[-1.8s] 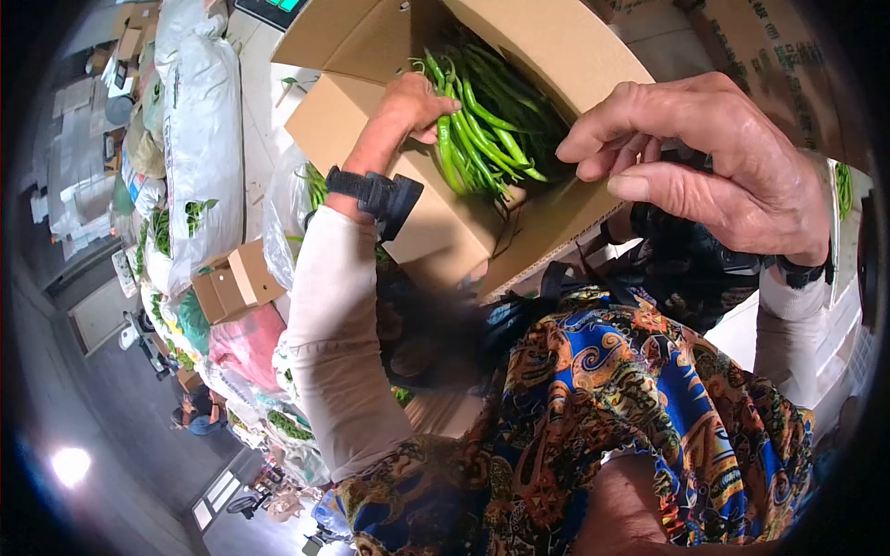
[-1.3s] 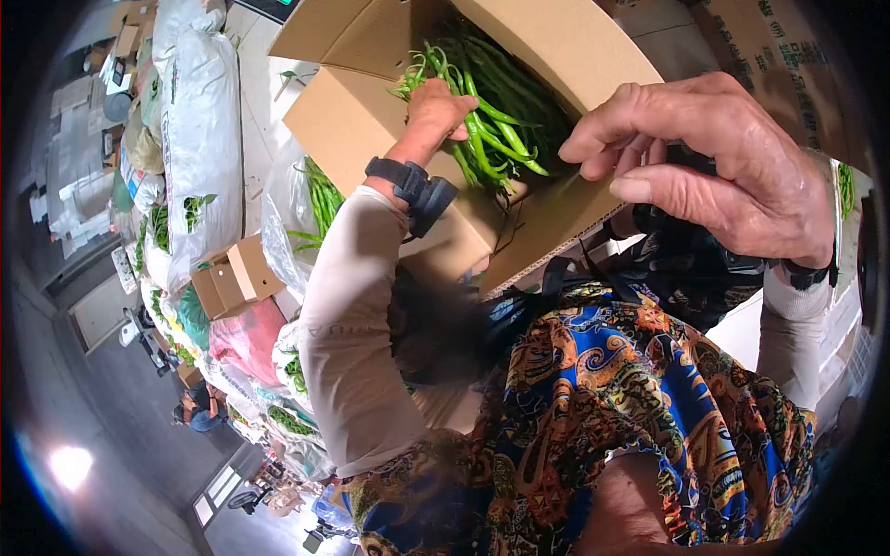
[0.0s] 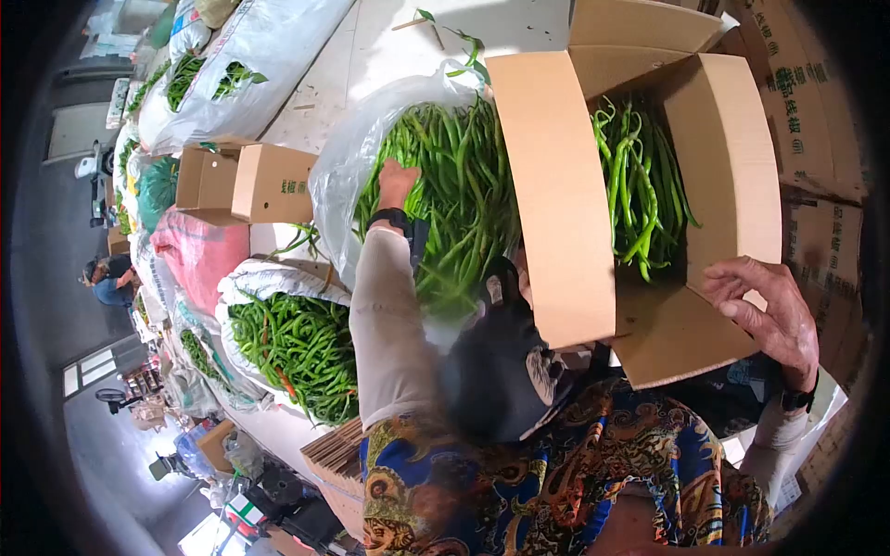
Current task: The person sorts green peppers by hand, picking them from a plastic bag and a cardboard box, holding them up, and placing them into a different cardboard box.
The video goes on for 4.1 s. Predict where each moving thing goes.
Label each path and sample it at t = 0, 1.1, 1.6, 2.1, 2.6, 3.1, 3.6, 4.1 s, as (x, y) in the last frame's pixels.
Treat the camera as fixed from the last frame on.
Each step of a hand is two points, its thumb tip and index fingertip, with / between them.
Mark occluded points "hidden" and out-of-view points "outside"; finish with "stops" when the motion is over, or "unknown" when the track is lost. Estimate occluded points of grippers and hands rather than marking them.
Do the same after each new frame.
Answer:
bunch of green peppers: hidden hidden (417, 163) (413, 160) (405, 202) (372, 242) (623, 147) (765, 233)
left hand: (416, 170)/(394, 162) (431, 171)/(407, 164) (433, 169)/(405, 156) (424, 173)/(394, 159) (397, 213)/(392, 196) (392, 274)/(387, 252) (694, 67)/(663, 33) (820, 166)/(809, 154)
right hand: (725, 312)/(715, 271) (702, 308)/(693, 275) (697, 310)/(689, 272) (698, 309)/(687, 272) (708, 321)/(699, 285) (713, 335)/(710, 304) (791, 303)/(756, 252) (831, 264)/(789, 241)

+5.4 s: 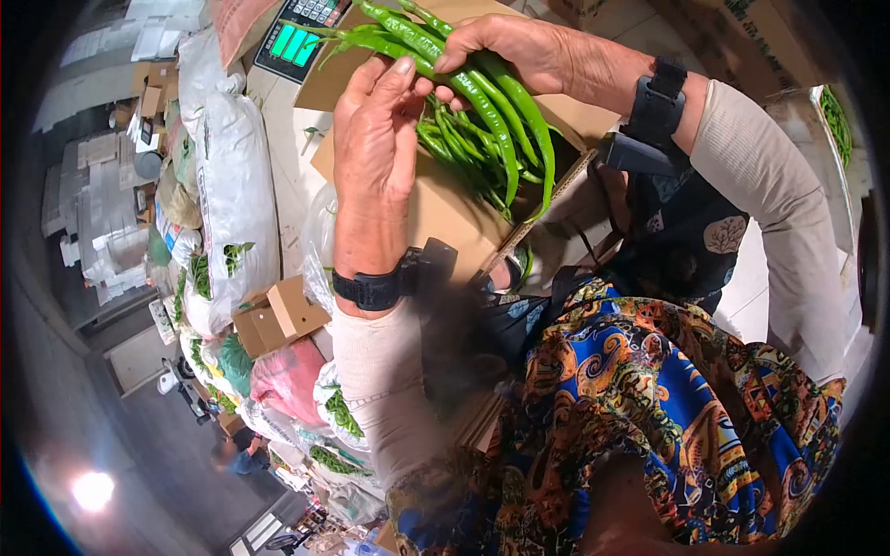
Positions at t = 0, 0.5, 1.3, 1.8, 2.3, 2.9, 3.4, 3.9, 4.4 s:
bunch of green peppers: (470, 81) (482, 64) (523, 35) (616, 173) (499, 6) (502, 36) (485, 44) (497, 57) (478, 61)
long green pepper: hidden hidden hidden hidden hidden (412, 107) (443, 133) hidden hidden
long green pepper: hidden hidden hidden hidden hidden hidden (428, 39) (414, 102) (457, 131)
left hand: (407, 59)/(413, 57) (388, 57)/(387, 58) (511, 153)/(518, 99) unknown
right hand: (436, 66)/(428, 84) (418, 41)/(418, 68) outside/(466, 7) (597, 91)/(577, 96) (470, 2)/(466, 24) (457, 24)/(445, 33) (456, 50)/(437, 46) (451, 61)/(443, 61) (445, 71)/(433, 72)

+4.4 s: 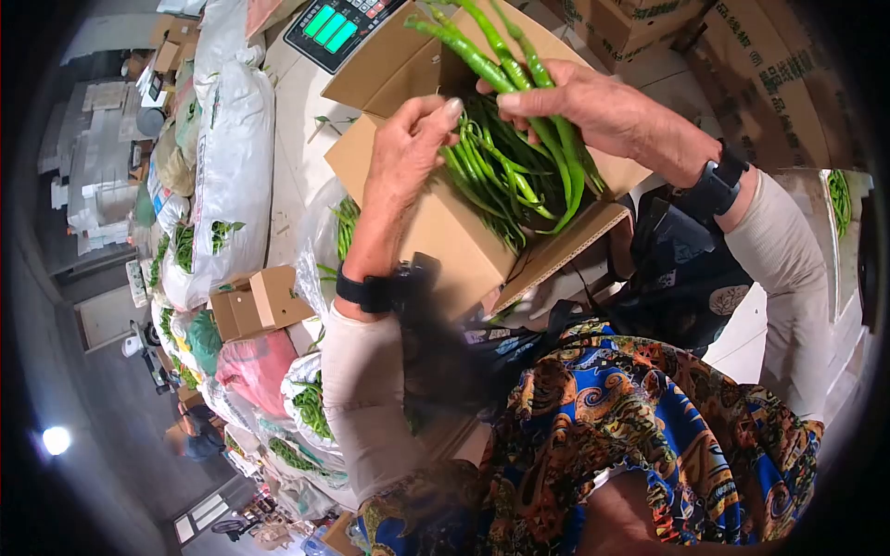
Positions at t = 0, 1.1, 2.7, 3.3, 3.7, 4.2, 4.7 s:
bunch of green peppers: (535, 97) (511, 118) (611, 12) (474, 101) (482, 122) (498, 136) (439, 180)
left hand: (456, 103)/(453, 112) (469, 86)/(481, 93) outside (387, 49)/(393, 58) (448, 68)/(458, 82) (492, 101)/(491, 108) (337, 178)/(352, 170)
right hand: (505, 101)/(487, 96) (500, 124)/(478, 132) (539, 39)/(518, 22) (478, 128)/(483, 139) (483, 125)/(471, 144) (531, 39)/(524, 56) (531, 92)/(525, 102)

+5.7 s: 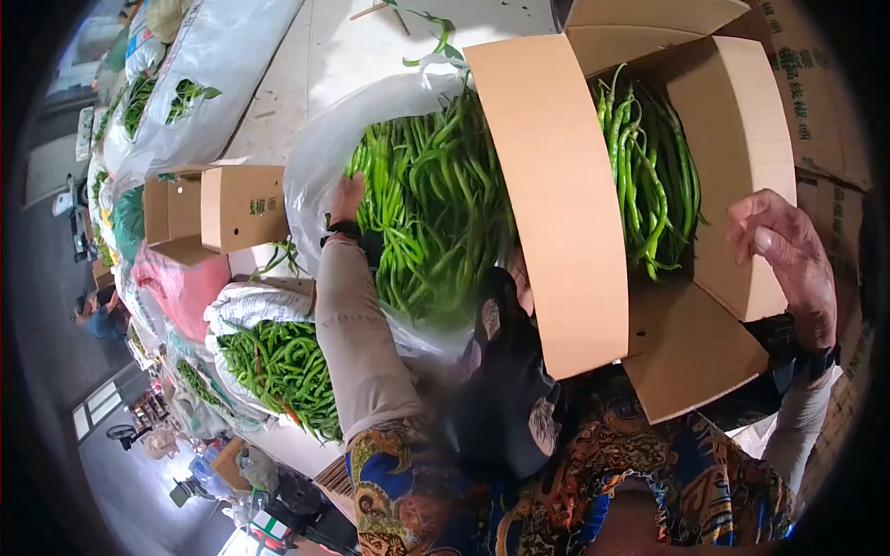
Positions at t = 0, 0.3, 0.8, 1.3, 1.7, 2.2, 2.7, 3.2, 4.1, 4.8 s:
bunch of green peppers: hidden hidden hidden (370, 165) (403, 203) (432, 230) (280, 374) (785, 335) (815, 325) (827, 289)
long green pepper: hidden hidden hidden hidden hidden hidden hidden hidden (773, 309) (670, 217)
left hand: (362, 171)/(347, 173) (371, 159)/(351, 164) (374, 159)/(360, 161) (371, 172)/(356, 146) (393, 219)/(389, 187) (420, 253)/(417, 223) (299, 347)/(278, 290) (833, 318)/(828, 271) (842, 274)/(818, 233) (706, 170)/(681, 154)
right hand: (762, 230)/(735, 215) (745, 229)/(724, 212) (739, 236)/(720, 219) (752, 245)/(729, 224) (752, 282)/(730, 254) (762, 305)/(746, 274) (785, 316)/(766, 275) (825, 377)/(812, 269) (819, 344)/(811, 302) (830, 303)/(830, 247)

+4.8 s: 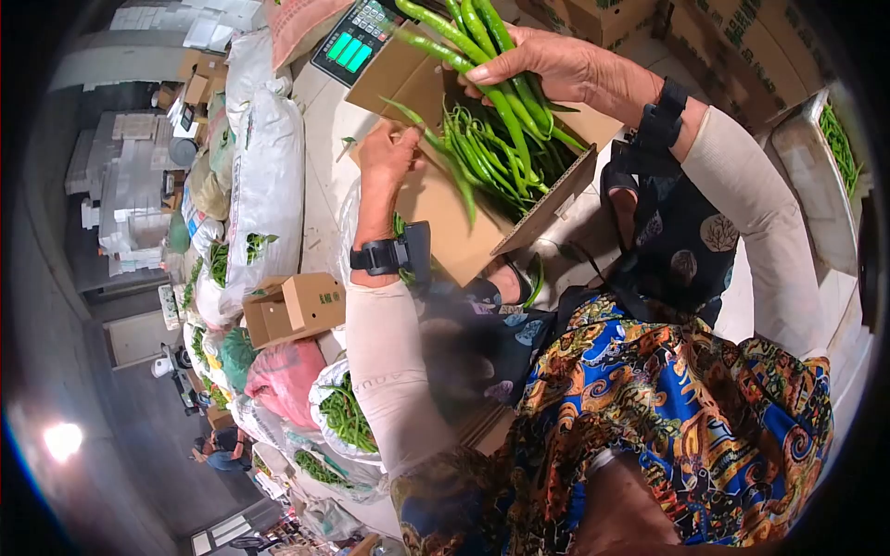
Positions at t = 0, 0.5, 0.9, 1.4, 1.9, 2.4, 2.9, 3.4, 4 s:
bunch of green peppers: (498, 69) (515, 49) (523, 64) (495, 91) (500, 81) (501, 85) (509, 94) (513, 94) (508, 113)
long green pepper: (487, 86) (501, 69) (507, 84) (476, 116) (462, 150) (466, 171) hidden hidden hidden
long green pepper: hidden hidden hidden (455, 79) (470, 80) (470, 87) (462, 122) (447, 146) hidden
left hand: (421, 123)/(419, 127) (533, 196)/(521, 164) (561, 250)/(553, 240) (431, 95)/(443, 100) (410, 104)/(406, 107) (450, 128)/(444, 139) (401, 98)/(411, 94) (401, 109)/(405, 113) (438, 94)/(451, 108)
right hand: (473, 77)/(454, 64) (476, 53)/(468, 44) (483, 70)/(475, 64) (473, 107)/(454, 100) (476, 102)/(460, 98) (480, 114)/(469, 106) (472, 102)/(471, 104) (484, 100)/(474, 98) (479, 116)/(467, 124)

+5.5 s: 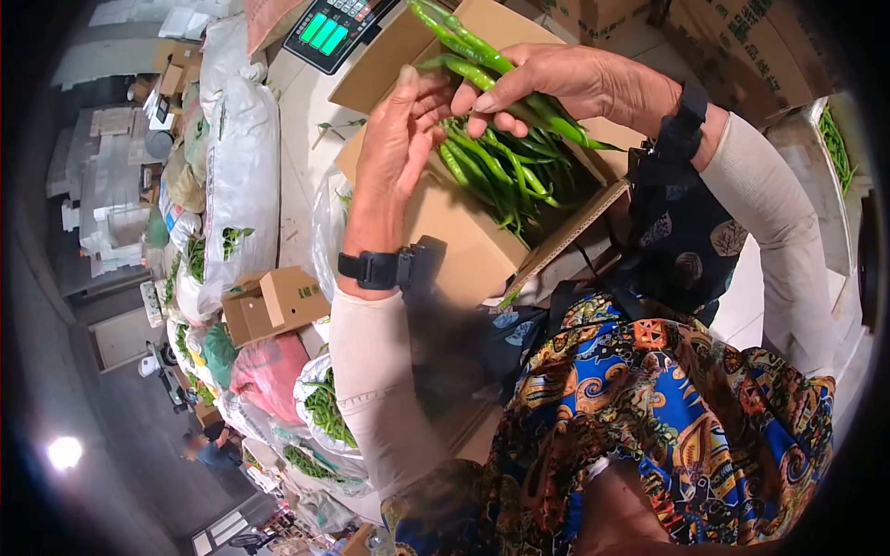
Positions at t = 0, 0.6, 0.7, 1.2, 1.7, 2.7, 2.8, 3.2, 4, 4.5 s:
bunch of green peppers: (512, 86) (560, 53) (572, 55) (509, 74) (465, 105) (457, 114) (458, 128) (474, 162) hidden hidden
long green pepper: hidden (465, 127) (464, 138) (475, 144) hidden hidden hidden hidden hidden hidden
left hand: (426, 75)/(438, 101) (413, 94)/(422, 94) (417, 100)/(426, 100) (442, 89)/(437, 92) (396, 76)/(407, 72) (429, 81)/(435, 81) (444, 87)/(445, 96) (397, 88)/(404, 97) (355, 239)/(351, 235) (368, 238)/(362, 240)
right hand: (479, 104)/(462, 111) (482, 20)/(483, 27) (491, 5)/(496, 13) (475, 78)/(468, 88) (472, 120)/(456, 136) (456, 79)/(465, 127) (467, 56)/(470, 85) (482, 56)/(477, 71) (438, 111)/(455, 115) (449, 122)/(475, 122)

